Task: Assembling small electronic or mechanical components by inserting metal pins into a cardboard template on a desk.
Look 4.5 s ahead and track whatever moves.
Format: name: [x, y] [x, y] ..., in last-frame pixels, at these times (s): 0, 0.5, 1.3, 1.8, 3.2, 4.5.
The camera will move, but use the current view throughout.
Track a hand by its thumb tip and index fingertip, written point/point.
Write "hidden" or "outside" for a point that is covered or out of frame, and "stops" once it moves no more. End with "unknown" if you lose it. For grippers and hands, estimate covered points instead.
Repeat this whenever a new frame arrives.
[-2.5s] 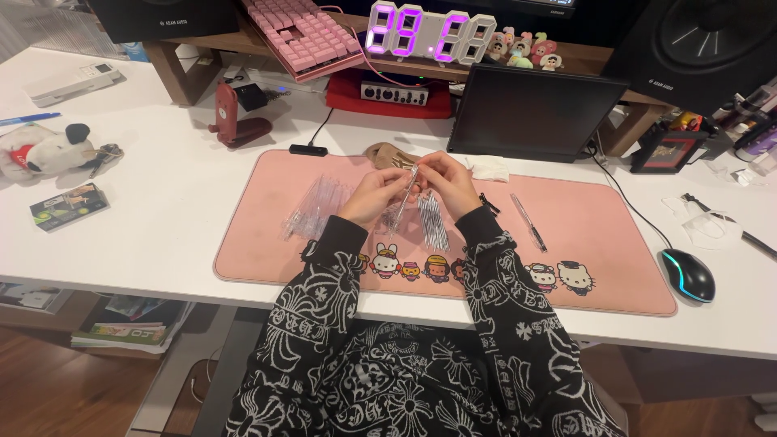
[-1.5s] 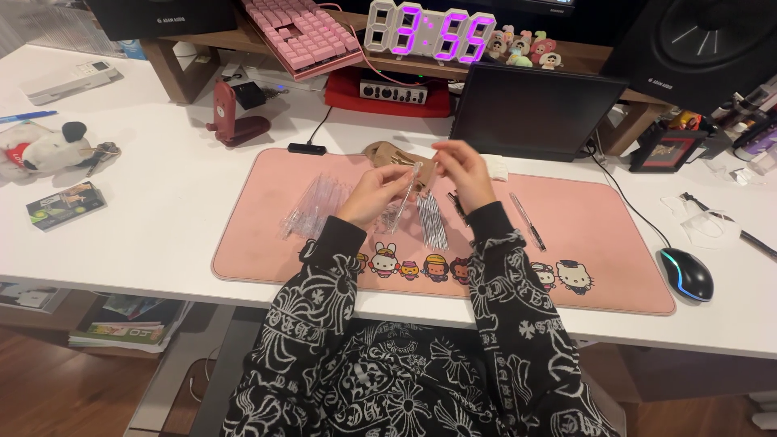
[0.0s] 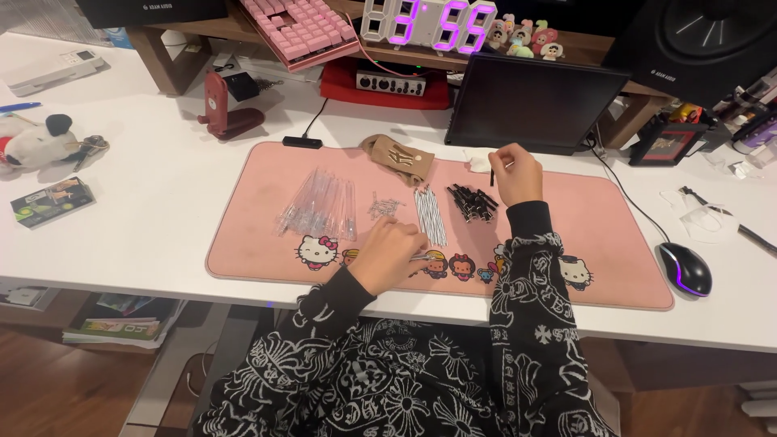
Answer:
black pen cap: [492, 176] [415, 166] [366, 138] [409, 144] [411, 153] [412, 151]
brown patterned cloth: [398, 159] [398, 159] [379, 149] [416, 149] [416, 158] [417, 161]
left hand: [424, 264]/[423, 250] [414, 167]/[417, 163] [365, 153]/[366, 143] [408, 148]/[409, 141] [408, 154]/[410, 151] [410, 153]/[411, 149]
right hand: [492, 156]/[495, 157] [420, 148]/[417, 148] [382, 153]/[389, 148] [426, 127]/[425, 122] [419, 147]/[420, 151] [418, 147]/[425, 154]

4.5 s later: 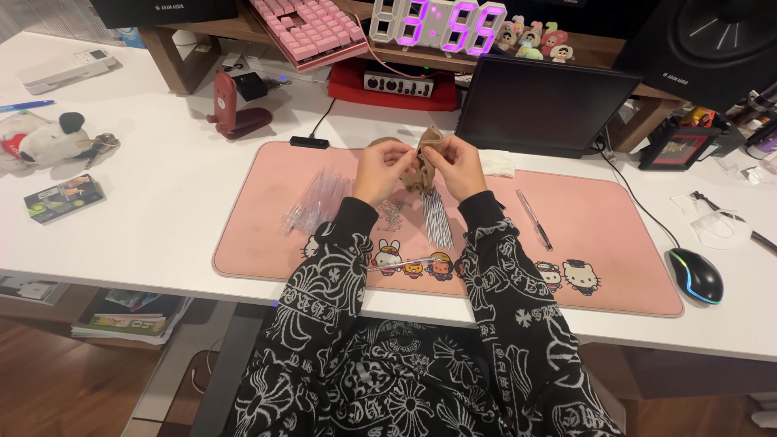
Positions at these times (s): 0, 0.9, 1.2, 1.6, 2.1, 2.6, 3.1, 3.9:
black pen cap: [416, 152] [416, 151] [414, 148] [411, 146] [408, 146] [403, 145] [401, 144] [411, 152]

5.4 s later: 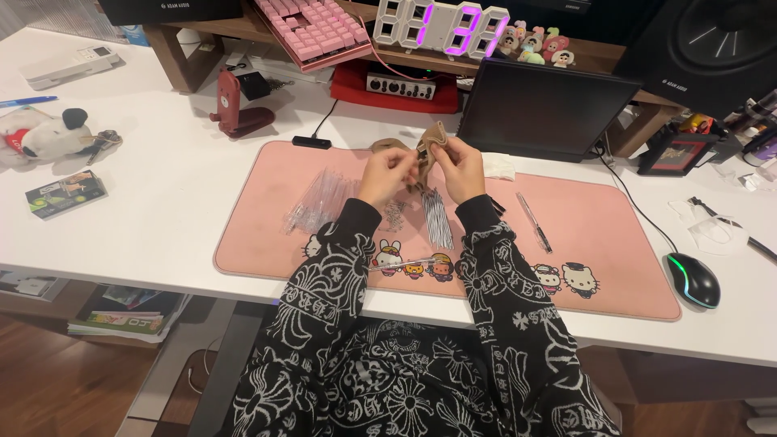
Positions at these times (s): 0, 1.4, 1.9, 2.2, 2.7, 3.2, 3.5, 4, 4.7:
black pen cap: [420, 155] [419, 154] [418, 155] [419, 154] [419, 152] [420, 154] [419, 155] [402, 147] [400, 141]
left hand: [416, 155]/[419, 160] [419, 157]/[417, 157] [416, 155]/[419, 159] [416, 155]/[418, 160] [418, 157]/[417, 158] [419, 158]/[419, 161] [418, 158]/[415, 156] [411, 147]/[410, 150] [410, 144]/[409, 142]
right hand: [430, 144]/[427, 139] [428, 145]/[427, 136] [427, 147]/[426, 137] [428, 147]/[427, 137] [427, 147]/[427, 136] [427, 147]/[426, 136] [426, 150]/[425, 139] [417, 159]/[419, 151] [414, 164]/[417, 155]

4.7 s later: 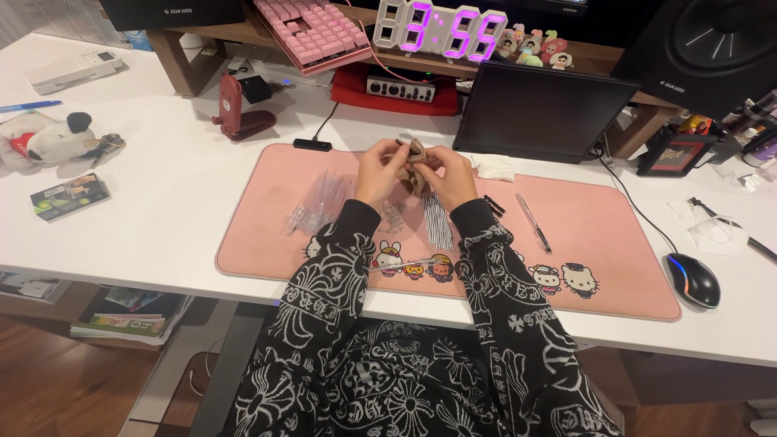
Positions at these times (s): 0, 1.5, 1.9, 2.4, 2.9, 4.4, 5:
black pen cap: [399, 143] [417, 156] [417, 157] [420, 159] [416, 149] stops
left hand: [410, 146]/[408, 144] [418, 160]/[417, 159] [415, 163]/[416, 160] [421, 164]/[418, 162] [410, 155]/[409, 151] stops
right hand: [413, 166]/[416, 157] [423, 150]/[421, 145] [418, 154]/[418, 147] [428, 150]/[425, 150] [422, 151]/[424, 150] stops

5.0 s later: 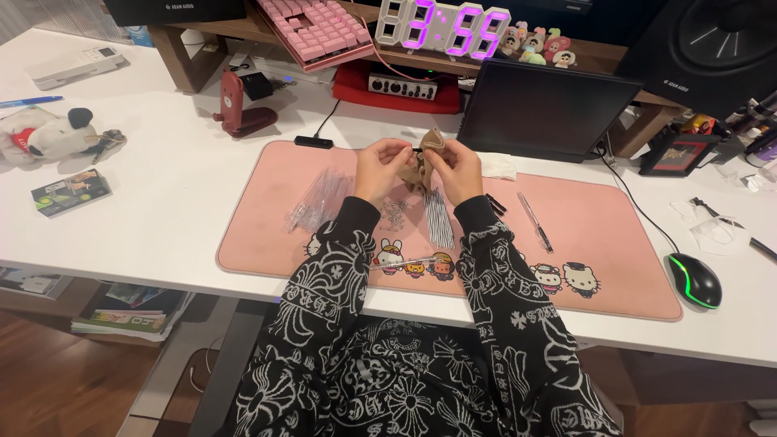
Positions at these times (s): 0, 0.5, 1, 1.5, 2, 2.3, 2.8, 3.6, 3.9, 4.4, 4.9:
black pen cap: [416, 149] [415, 150] [407, 147] [418, 152] [420, 156] [416, 156] [420, 155] [422, 155] [420, 155] [419, 150] [404, 133]
left hand: [412, 150]/[411, 143] [413, 149]/[411, 143] [415, 149]/[415, 145] [414, 155]/[416, 153] [419, 160]/[418, 153] [412, 154]/[416, 172] [417, 160]/[417, 162] [418, 159]/[419, 163] [415, 155]/[419, 169] [411, 152]/[412, 155] [394, 137]/[397, 147]
right hand: [423, 151]/[427, 144] [423, 153]/[427, 150] [420, 153]/[428, 151] [424, 150]/[427, 145] [420, 154]/[423, 147] [423, 153]/[425, 146] [422, 153]/[425, 145] [428, 147]/[428, 141] [427, 147]/[428, 141] [430, 145]/[432, 139] [454, 138]/[455, 125]

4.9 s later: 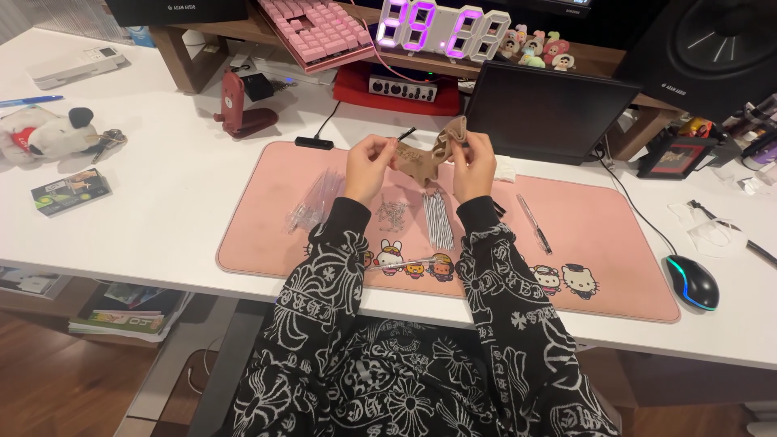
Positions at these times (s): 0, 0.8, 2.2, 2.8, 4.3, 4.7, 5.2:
clear plastic pen: [406, 263] [406, 263] [413, 191] [416, 200] [420, 203] [420, 200] [413, 197]
black pen cap: [406, 135] [427, 156] [452, 154] [452, 155] [436, 170] [430, 167] [425, 165]
brown patterned cloth: [432, 155] [404, 151] stops
left hand: [395, 139]/[398, 149] [421, 167]/[421, 165] [428, 163]/[431, 159] [430, 176]/[432, 171] [430, 181]/[431, 174] [427, 177]/[430, 171] [421, 172]/[422, 164]
right hand: [455, 140]/[456, 127] [434, 150]/[434, 142] [465, 137]/[466, 132] [463, 134]/[462, 132] [437, 146]/[443, 146] [434, 150]/[432, 152] [432, 150]/[425, 149]

